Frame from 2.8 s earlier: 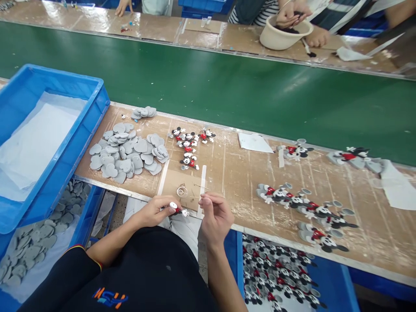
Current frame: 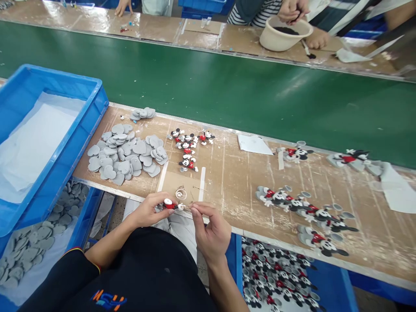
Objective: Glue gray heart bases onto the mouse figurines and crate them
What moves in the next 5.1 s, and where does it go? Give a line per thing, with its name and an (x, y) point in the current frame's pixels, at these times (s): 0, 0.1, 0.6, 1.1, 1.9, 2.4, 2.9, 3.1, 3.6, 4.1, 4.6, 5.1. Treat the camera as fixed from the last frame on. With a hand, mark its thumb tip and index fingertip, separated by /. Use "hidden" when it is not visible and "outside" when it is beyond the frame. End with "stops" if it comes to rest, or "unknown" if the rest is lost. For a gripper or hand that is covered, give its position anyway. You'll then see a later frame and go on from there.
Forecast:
mouse figurine with red shorts: (170, 205) (171, 206) (167, 205) (163, 199) (202, 198) (207, 200) (218, 203) (220, 204) (214, 200) (212, 200) (218, 201) (216, 205)
gray heart base: hidden hidden hidden hidden hidden hidden hidden (154, 179) (156, 180) (157, 181) (157, 182) (198, 199)
left hand: (175, 211)/(178, 207) (175, 212)/(179, 207) (172, 210)/(176, 204) (168, 204)/(170, 199) (205, 212)/(212, 197) (161, 155)/(162, 145) (159, 172)/(156, 168) (155, 182)/(153, 179) (158, 185)/(164, 173) (159, 183)/(162, 170) (160, 186)/(160, 173) (202, 208)/(205, 188)
right hand: (192, 210)/(191, 209) (192, 210)/(191, 211) (199, 208)/(198, 207) (189, 202)/(193, 192) (195, 207)/(202, 199) (202, 204)/(207, 195) (212, 208)/(219, 197) (215, 207)/(221, 197) (210, 205)/(214, 194) (209, 205)/(211, 196) (223, 203)/(220, 197) (222, 207)/(218, 200)

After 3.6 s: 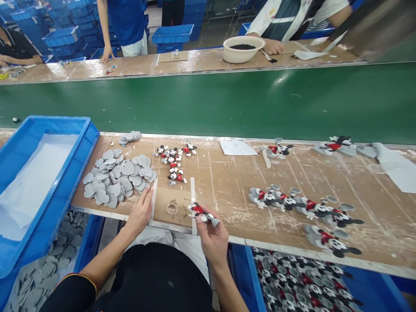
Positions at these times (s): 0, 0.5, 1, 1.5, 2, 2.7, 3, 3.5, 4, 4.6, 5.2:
mouse figurine with red shorts: (201, 212) (199, 213) (204, 213) (199, 218) (194, 217) (194, 217) (193, 213) (190, 212) (191, 213) (186, 215) (179, 208)
gray heart base: (147, 199) (148, 200) (146, 202) (178, 214) (177, 215) (179, 216) (178, 213) (175, 209) (176, 213) (175, 225) (170, 219)
left hand: (150, 204)/(154, 191) (150, 202)/(151, 188) (148, 205)/(148, 192) (183, 222)/(185, 202) (181, 225)/(184, 204) (182, 222)/(187, 205) (182, 219)/(186, 204) (177, 214)/(181, 201) (179, 222)/(182, 203) (178, 228)/(177, 214) (168, 213)/(167, 209)
right hand: (198, 218)/(200, 206) (196, 218)/(198, 208) (207, 214)/(205, 208) (204, 219)/(201, 212) (197, 218)/(194, 209) (189, 220)/(191, 204) (188, 217)/(189, 207) (183, 216)/(185, 207) (184, 217)/(189, 197) (186, 220)/(189, 193) (179, 219)/(177, 211)

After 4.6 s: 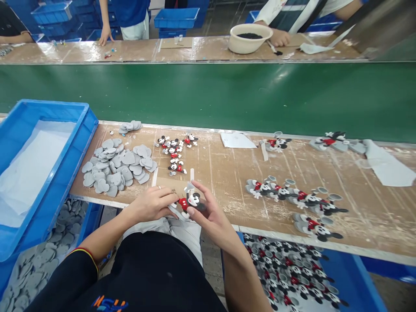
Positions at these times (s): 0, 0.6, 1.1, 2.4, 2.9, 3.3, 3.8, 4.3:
mouse figurine with red shorts: (188, 202) (181, 196) (180, 193) (175, 204) stops
gray heart base: (177, 211) (172, 206) (172, 204) (169, 218) (169, 212) stops
left hand: (179, 214)/(178, 202) (170, 200)/(168, 197) (177, 208)/(172, 195) (172, 220)/(161, 218) (173, 215)/(166, 209) (171, 214)/(168, 209) (171, 216)/(167, 212) (171, 216)/(164, 217)
right hand: (188, 206)/(190, 181) (181, 206)/(179, 198) (181, 199)/(176, 200) (175, 221)/(173, 213) (173, 215)/(175, 215) (172, 215)/(174, 213) (174, 215)/(174, 213) (176, 219)/(174, 213)

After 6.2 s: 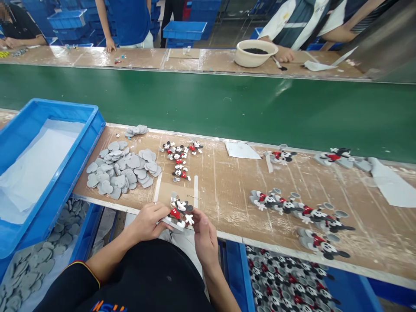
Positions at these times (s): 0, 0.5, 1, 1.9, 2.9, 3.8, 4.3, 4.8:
mouse figurine with red shorts: (179, 211) (181, 212) (185, 213) (296, 226) (292, 230) stops
gray heart base: (172, 224) (174, 224) (177, 224) (282, 221) (278, 225) stops
mouse figurine with red shorts: (181, 174) (181, 174) (181, 174) (181, 174) (181, 174) (185, 183) (159, 209) (162, 223)
left hand: (174, 223)/(168, 221) (175, 226)/(170, 219) (178, 226)/(177, 213) (168, 200)/(168, 200) (158, 201)/(160, 203) (156, 203)/(159, 207) (162, 215)/(162, 205) (168, 231)/(167, 227)
right hand: (202, 215)/(186, 207) (199, 212)/(188, 197) (194, 210)/(187, 199) (297, 229)/(312, 226) (191, 181)/(189, 173) (191, 190)/(190, 187) (167, 223)/(163, 221) (185, 211)/(183, 205)

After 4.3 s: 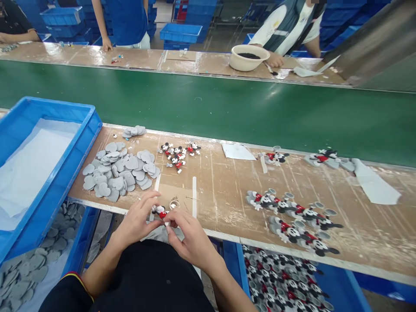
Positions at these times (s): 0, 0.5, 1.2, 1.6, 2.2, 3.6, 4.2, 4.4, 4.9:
mouse figurine with red shorts: (161, 212) (163, 226) (165, 223) (166, 221) (169, 221) (171, 221) (171, 222) (171, 222) (161, 218)
thin glue applicator stick: hidden hidden (179, 204) (180, 203) (183, 204) (175, 216) (174, 220) (174, 220) (181, 206)
left hand: (163, 218)/(163, 208) (169, 234)/(167, 230) (168, 230)/(163, 229) (168, 225)/(165, 226) (173, 225)/(172, 225) (171, 224)/(173, 225) (173, 223)/(177, 223) (173, 224)/(178, 223) (161, 218)/(167, 218)
right hand: (169, 226)/(164, 224) (186, 214)/(183, 207) (180, 205)/(178, 206) (184, 203)/(183, 206) (189, 199)/(185, 204) (179, 214)/(179, 218) (179, 219)/(178, 224) (178, 220)/(177, 226) (188, 205)/(186, 208)

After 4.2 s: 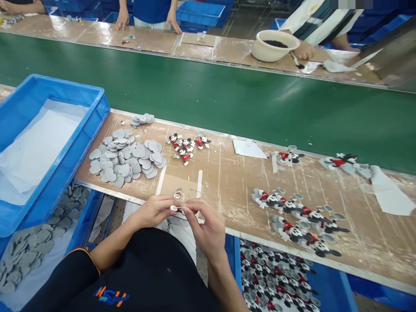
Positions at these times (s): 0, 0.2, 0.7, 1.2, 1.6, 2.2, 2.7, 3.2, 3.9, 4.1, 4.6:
mouse figurine with red shorts: (176, 210) (176, 210) (166, 205) (165, 203) (166, 203) (167, 204) (172, 205) stops
thin glue applicator stick: (180, 208) (180, 208) (186, 196) (183, 196) (182, 196) (185, 194) (184, 203) (179, 204) stops
left hand: (177, 212)/(181, 212) (177, 212)/(183, 212) (166, 206)/(171, 207) (165, 204)/(170, 204) (166, 204)/(171, 204) (167, 204)/(172, 205) (170, 206)/(177, 206) stops
right hand: (185, 208)/(184, 212) (184, 208)/(183, 213) (193, 196)/(191, 199) (186, 197)/(183, 198) (186, 197)/(183, 198) (192, 194)/(189, 196) (190, 203)/(189, 206) (182, 203)/(182, 206) stops

